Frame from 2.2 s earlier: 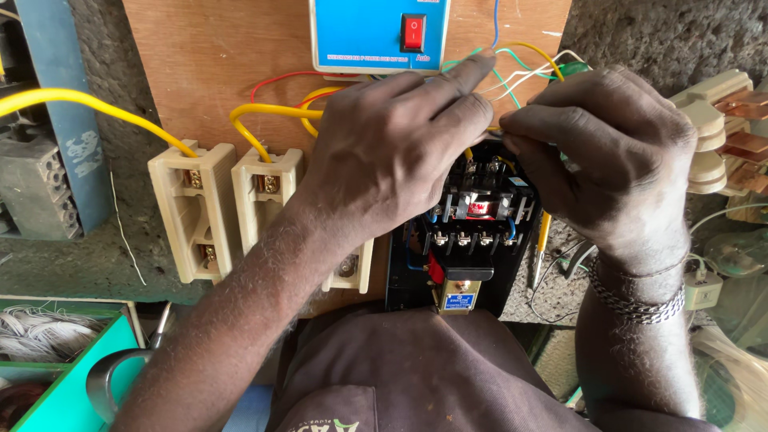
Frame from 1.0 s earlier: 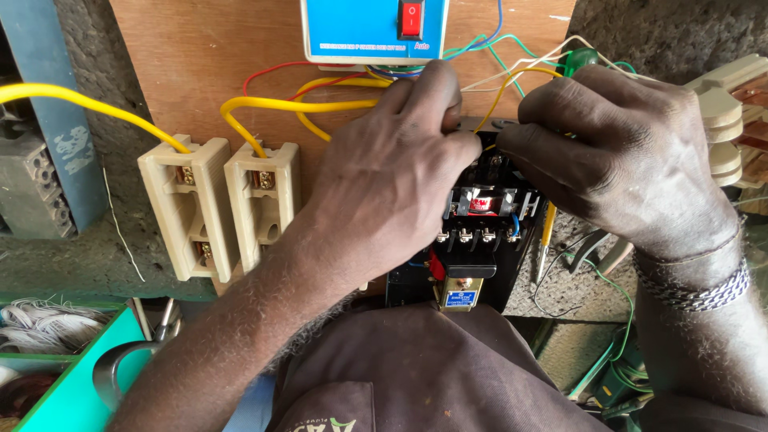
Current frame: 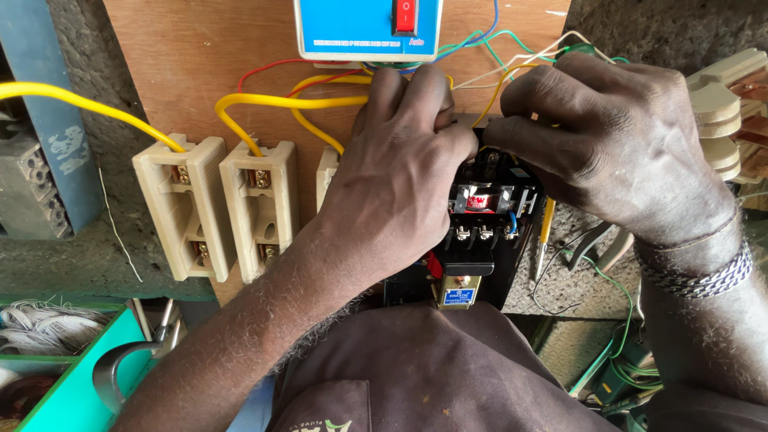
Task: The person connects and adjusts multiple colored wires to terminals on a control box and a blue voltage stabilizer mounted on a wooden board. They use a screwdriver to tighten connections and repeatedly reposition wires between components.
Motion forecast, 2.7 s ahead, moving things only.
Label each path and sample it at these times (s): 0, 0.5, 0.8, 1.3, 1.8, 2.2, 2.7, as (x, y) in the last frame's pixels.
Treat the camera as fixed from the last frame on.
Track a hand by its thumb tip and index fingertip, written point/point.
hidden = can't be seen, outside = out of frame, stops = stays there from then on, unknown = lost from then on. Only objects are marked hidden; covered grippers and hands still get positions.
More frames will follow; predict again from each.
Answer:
thin yellow wire: (509, 72) (508, 78) (501, 78) (513, 75) (505, 75) (513, 77) (558, 137)
left hand: (439, 164)/(451, 156) (428, 178)/(456, 168) (416, 154)/(451, 140) (444, 143)/(457, 132) (433, 152)/(448, 145) (430, 146)/(450, 132) (502, 162)/(441, 174)
right hand: (515, 159)/(489, 122) (509, 169)/(491, 135) (512, 160)/(483, 137) (509, 158)/(486, 135) (495, 156)/(485, 134) (504, 172)/(480, 140) (597, 162)/(608, 134)

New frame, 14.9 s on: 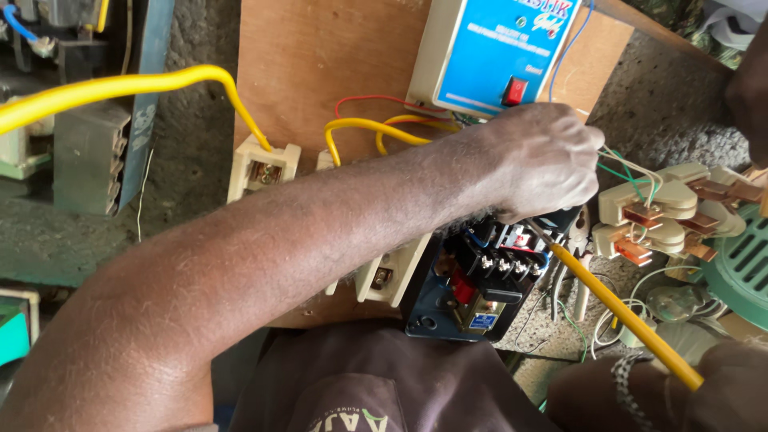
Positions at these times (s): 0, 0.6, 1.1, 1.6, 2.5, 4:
screwdriver with green handle and yellow shaft: (642, 330) (668, 315) (633, 315) (615, 259) (569, 258) (576, 249)
left hand: (549, 196)/(532, 175) (521, 220)/(531, 182) (524, 208)/(529, 173) (523, 200)/(508, 173) (560, 181)/(528, 179) (507, 109)/(483, 118)
right hand: outside outside outside/(755, 241) (701, 256)/(671, 262) (587, 197)/(606, 183) (533, 263)/(530, 205)

